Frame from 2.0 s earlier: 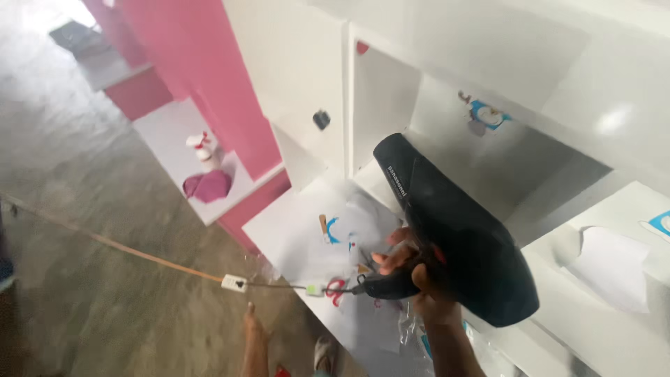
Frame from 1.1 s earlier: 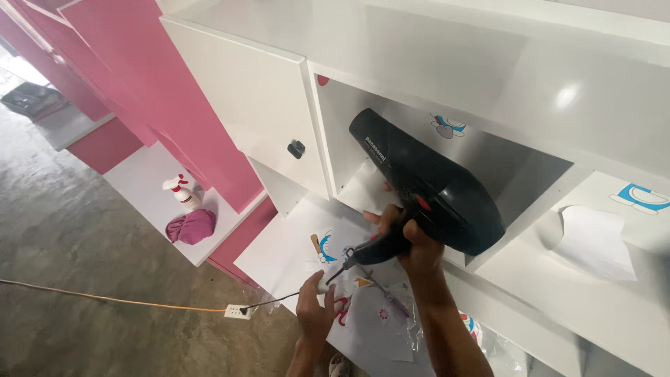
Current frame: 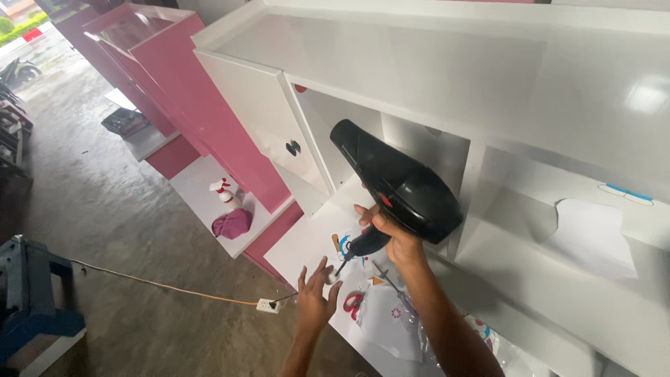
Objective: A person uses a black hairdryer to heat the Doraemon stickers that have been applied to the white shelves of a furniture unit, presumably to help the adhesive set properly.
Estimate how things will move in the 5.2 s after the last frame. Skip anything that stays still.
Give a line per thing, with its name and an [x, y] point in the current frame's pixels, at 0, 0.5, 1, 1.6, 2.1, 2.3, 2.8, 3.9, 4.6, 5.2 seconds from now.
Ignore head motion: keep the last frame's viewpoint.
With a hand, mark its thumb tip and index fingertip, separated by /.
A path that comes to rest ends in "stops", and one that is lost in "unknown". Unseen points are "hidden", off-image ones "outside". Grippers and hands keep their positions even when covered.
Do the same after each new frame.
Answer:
black hairdryer: [399, 186] [384, 171] [383, 154] [388, 145] [389, 145] [388, 144] [381, 149] [375, 152] stops
left hand: [341, 287]/[334, 276] [278, 53]/[290, 47] [265, 66]/[289, 53] stops
right hand: [375, 221]/[369, 205] [362, 205]/[357, 202] [364, 186]/[362, 177] [372, 178]/[372, 164] [372, 176]/[371, 162] [370, 174]/[364, 180] [364, 183]/[356, 187] [356, 187]/[347, 190] [356, 185]/[349, 182] [353, 191]/[349, 186]

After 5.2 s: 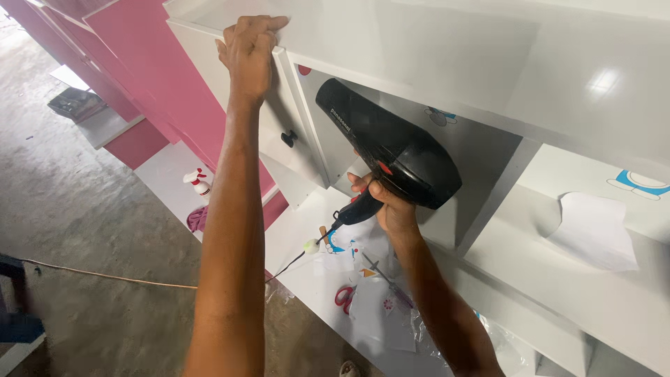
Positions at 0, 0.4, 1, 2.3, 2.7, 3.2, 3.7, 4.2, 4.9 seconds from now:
black hairdryer: [393, 149] [394, 148] [399, 145] [396, 145] [394, 148] [396, 147] [395, 149] [390, 164] [399, 159]
right hand: [368, 189]/[362, 183] [371, 187]/[364, 180] [376, 183]/[366, 184] [374, 183]/[365, 168] [371, 188]/[363, 181] [373, 187]/[366, 180] [372, 191]/[366, 191] [366, 202]/[359, 202] [371, 197]/[366, 196]

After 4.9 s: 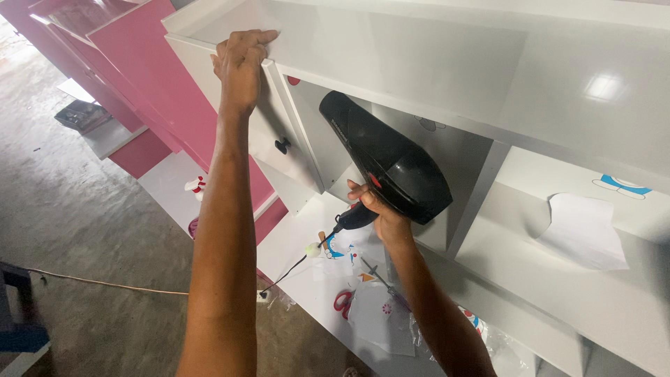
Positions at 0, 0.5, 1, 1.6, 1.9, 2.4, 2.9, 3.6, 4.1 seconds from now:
black hairdryer: [388, 162] [389, 166] [391, 165] [388, 201] [391, 205] [394, 202] [402, 201] [383, 220] [380, 223]
left hand: [258, 54]/[281, 38] [258, 53]/[282, 39] [259, 54]/[282, 39] [228, 94]/[263, 84] [226, 84]/[259, 80] [242, 120]/[253, 104] [320, 237]/[314, 193] [204, 101]/[242, 88] [203, 102]/[240, 88]
right hand: [362, 199]/[357, 199] [365, 202]/[357, 203] [371, 203]/[365, 203] [370, 243]/[364, 230] [373, 247]/[366, 236] [377, 244]/[371, 229] [382, 245]/[369, 231] [368, 264]/[359, 255] [360, 268]/[356, 262]

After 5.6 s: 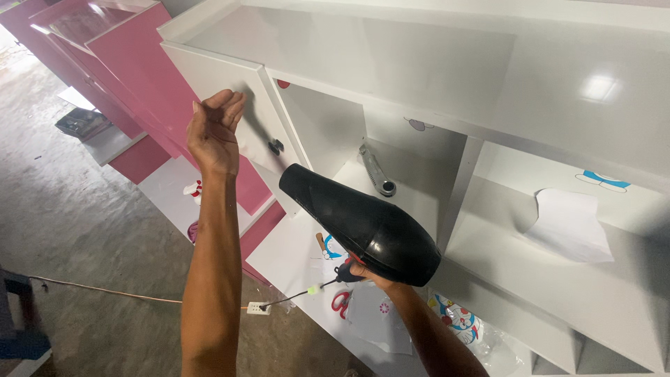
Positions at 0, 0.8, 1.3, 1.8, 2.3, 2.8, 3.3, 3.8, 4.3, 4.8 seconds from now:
black hairdryer: [362, 227] [369, 202] [369, 153] [359, 148] [357, 154] [362, 158] [363, 161] [359, 162] [370, 170] [377, 202]
left hand: [193, 107]/[228, 97] [227, 80]/[257, 95] [246, 48]/[271, 46] [245, 52]/[270, 46] [245, 54]/[271, 49] [247, 54]/[271, 46] [245, 57]/[271, 49] [245, 55]/[272, 49] [272, 87]/[277, 61] [285, 95]/[271, 65]
right hand: [354, 266]/[353, 260] [351, 240]/[345, 241] [350, 187]/[343, 192] [342, 183]/[335, 188] [337, 189]/[330, 196] [337, 192]/[334, 201] [339, 195]/[335, 199] [336, 198]/[332, 206] [344, 199]/[338, 214] [348, 232]/[343, 232]

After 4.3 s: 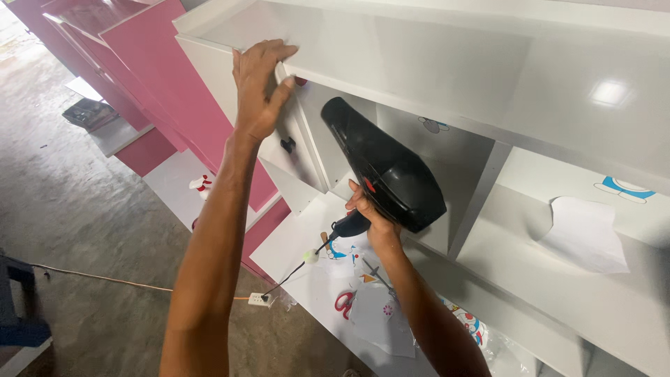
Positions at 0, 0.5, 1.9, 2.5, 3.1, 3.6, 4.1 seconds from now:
black hairdryer: [385, 170] [391, 202] [396, 217] [397, 216] [425, 236] [437, 197] [428, 163]
left hand: [292, 83]/[298, 56] [303, 91]/[291, 60] [305, 80]/[296, 61] [306, 87]/[295, 62] [302, 84]/[296, 63] [285, 87]/[291, 64] [286, 87]/[289, 66]
right hand: [358, 198]/[351, 213] [361, 231]/[356, 231] [366, 248]/[355, 243] [368, 251]/[359, 241] [384, 260]/[377, 255] [398, 201]/[419, 189] [394, 161]/[425, 153]

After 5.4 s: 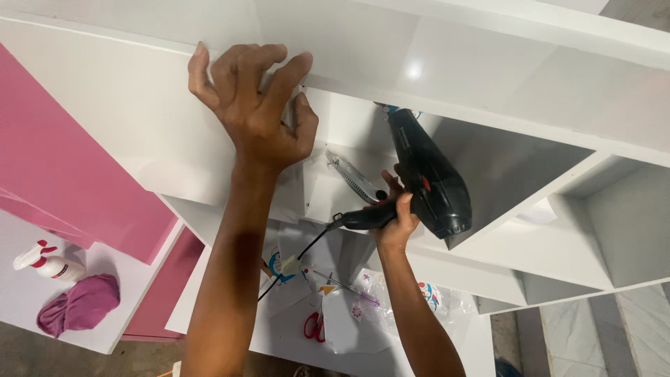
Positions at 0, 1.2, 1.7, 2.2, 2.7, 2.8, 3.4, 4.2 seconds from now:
black hairdryer: [427, 178] [432, 161] [433, 158] [440, 161] [446, 171] [456, 172] [466, 158] [441, 158]
silver utility knife: [354, 178] [354, 178] [354, 178] [354, 178] [362, 190] [364, 189] [306, 276] [270, 297]
left hand: [294, 101]/[306, 69] [283, 93]/[289, 72] [283, 92]/[291, 76] [372, 211]/[393, 182] [366, 204]/[379, 181] [367, 197]/[375, 183] [317, 292]/[314, 278] [274, 300]/[285, 285]
right hand: [408, 198]/[407, 175] [393, 193]/[397, 198] [397, 193]/[399, 196] [393, 185]/[398, 185] [403, 200]/[406, 201] [413, 203]/[416, 207] [424, 192]/[427, 193] [402, 190]/[400, 191]

